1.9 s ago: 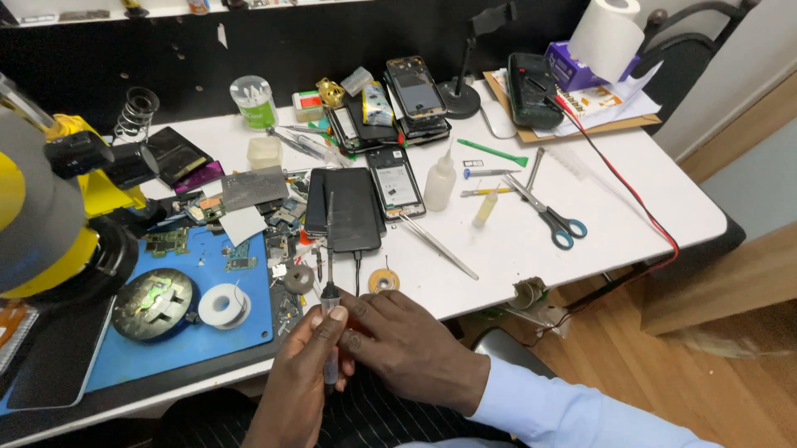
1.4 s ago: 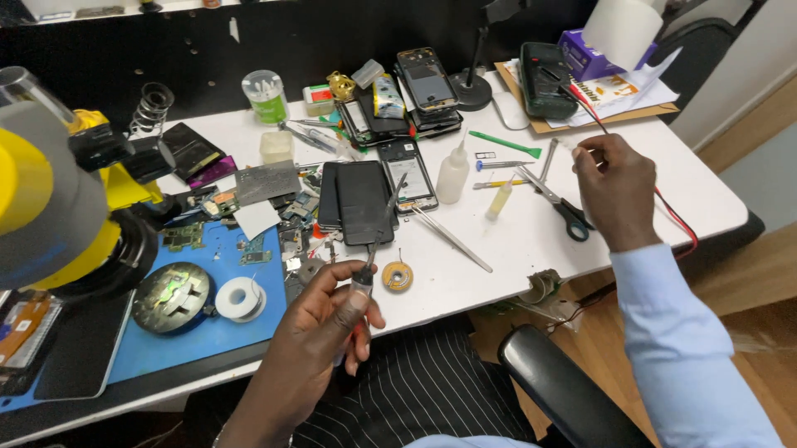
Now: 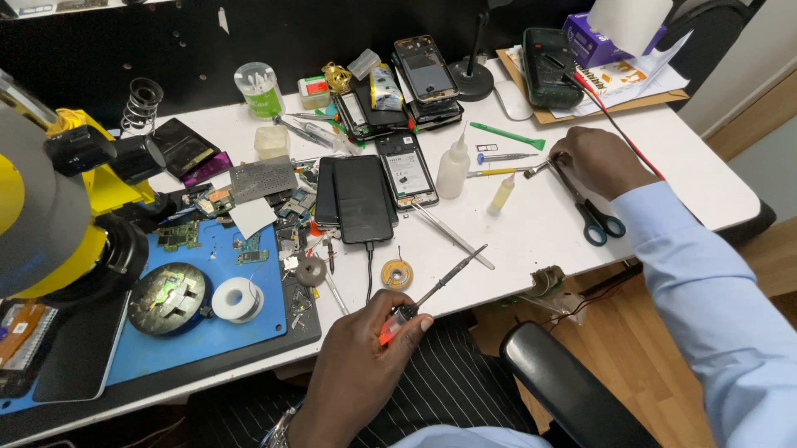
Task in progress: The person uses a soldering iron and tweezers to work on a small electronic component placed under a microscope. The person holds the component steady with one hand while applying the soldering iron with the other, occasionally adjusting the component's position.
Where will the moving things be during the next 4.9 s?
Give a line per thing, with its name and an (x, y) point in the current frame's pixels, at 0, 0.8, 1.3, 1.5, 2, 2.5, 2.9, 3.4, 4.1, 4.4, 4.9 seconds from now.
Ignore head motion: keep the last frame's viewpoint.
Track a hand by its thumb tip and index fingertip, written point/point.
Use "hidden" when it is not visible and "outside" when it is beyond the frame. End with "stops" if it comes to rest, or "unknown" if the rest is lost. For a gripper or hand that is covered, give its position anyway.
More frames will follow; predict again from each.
soldering iron with clear handle and red light: (405, 315) (413, 308) (414, 308) (419, 311) (413, 301) (416, 311) (418, 321) (407, 311) (387, 299) (319, 286) (339, 237)
slim metal-handled brush: (543, 165) (578, 239) (591, 232) (600, 232) (559, 268) (572, 243) (553, 235) (534, 262) (573, 194) (503, 172) hidden
left hand: (427, 319)/(413, 319) (427, 317)/(406, 310) (424, 319)/(410, 311) (430, 319)/(415, 311) (418, 303)/(416, 318) (405, 301)/(423, 338) (408, 305)/(430, 345) (425, 313)/(407, 324) (405, 304)/(381, 301) (323, 298)/(313, 272) (303, 290)/(286, 282)
right hand: (563, 159)/(550, 158) (545, 242)/(533, 243) (559, 237)/(544, 235) (570, 233)/(554, 228) (521, 262)/(526, 253) (543, 239)/(545, 232) (524, 236)/(521, 226) (505, 260)/(503, 252) (564, 189)/(563, 183) (487, 227)/(481, 219) (376, 251)/(360, 222)

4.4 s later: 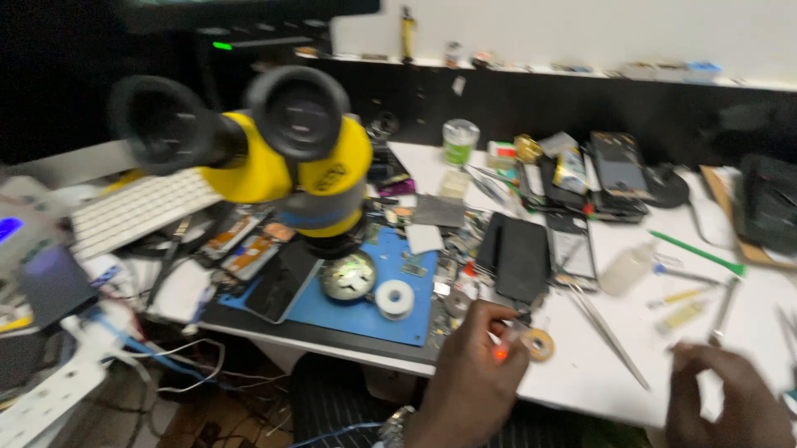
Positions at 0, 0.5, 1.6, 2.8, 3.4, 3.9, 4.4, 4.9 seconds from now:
soldering iron with clear handle and red light: (516, 331) (506, 301) (386, 311) (403, 319) (394, 318) stops
left hand: (519, 342)/(511, 318) (495, 328)/(485, 316) (341, 322)/(306, 268) (337, 321)/(332, 283) stops
right hand: (683, 358)/(680, 347) (517, 331)/(511, 297) (382, 318)/(388, 305) (399, 319)/(401, 304) (390, 315)/(392, 308) stops

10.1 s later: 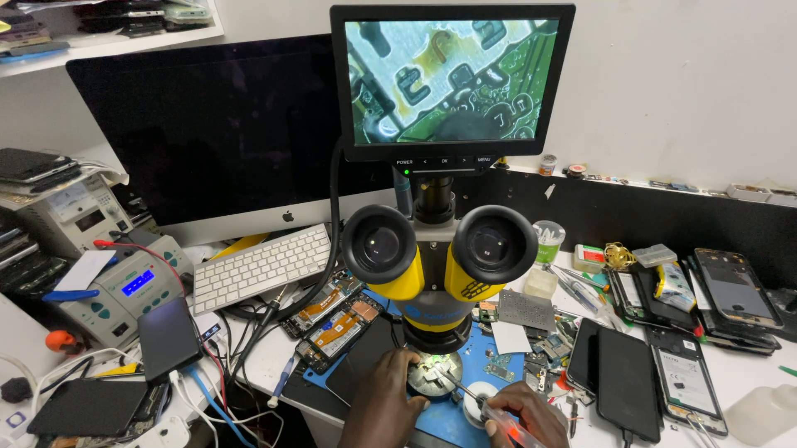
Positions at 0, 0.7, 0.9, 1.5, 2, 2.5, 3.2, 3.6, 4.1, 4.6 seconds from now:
soldering iron with clear handle and red light: (488, 409) (488, 410) (489, 411) (489, 412) (560, 407) (672, 391) (747, 440) (732, 439) (605, 383) (525, 377)
small grey and yellow desoldering wick spool: hidden hidden hidden hidden hidden (567, 418) hidden hidden (555, 434) (425, 376)
left hand: (426, 404)/(420, 362) (426, 405)/(420, 363) (427, 405)/(420, 364) (426, 407)/(420, 364) (440, 403)/(422, 364) (529, 425)/(536, 413) (594, 432)/(586, 413) (576, 411)/(577, 402) (580, 425)/(579, 433) (436, 378)/(431, 376)
right hand: (486, 409)/(484, 400) (487, 408)/(486, 400) (486, 409)/(486, 399) (488, 410)/(486, 400) (558, 414)/(559, 397) (673, 403)/(676, 386) outside/(725, 438) outside/(708, 438) (583, 406)/(589, 377) (516, 388)/(515, 362)

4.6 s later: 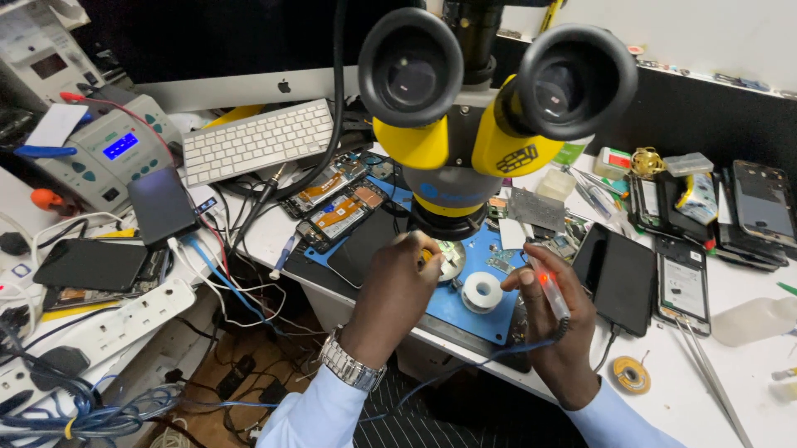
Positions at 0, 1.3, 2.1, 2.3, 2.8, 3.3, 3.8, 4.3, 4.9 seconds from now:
soldering iron with clear handle and red light: (537, 264) (502, 287) (514, 281) (510, 283) stops
right hand: (526, 273)/(527, 250) (498, 285)/(502, 276) (513, 284)/(514, 276) (509, 285)/(512, 278) (501, 288)/(507, 279) (500, 281)/(504, 281) stops

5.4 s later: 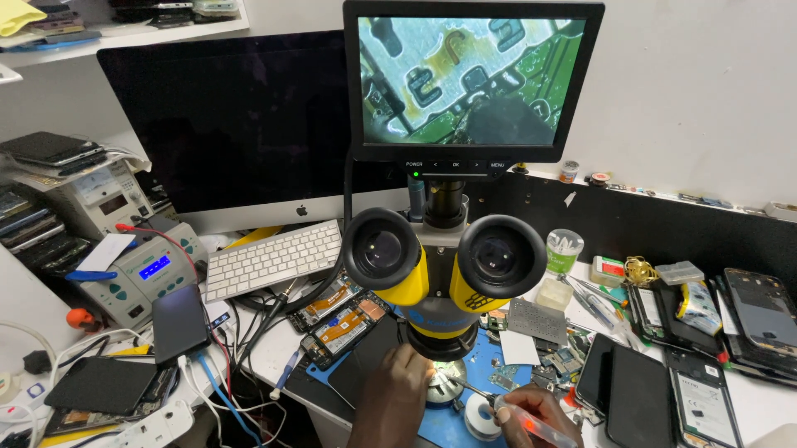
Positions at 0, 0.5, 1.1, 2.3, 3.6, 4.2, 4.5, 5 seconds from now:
left hand: (432, 376)/(428, 371) (430, 377)/(427, 371) (430, 375)/(425, 374) (421, 376)/(421, 383) (428, 378)/(424, 387) (430, 376)/(430, 374) stops

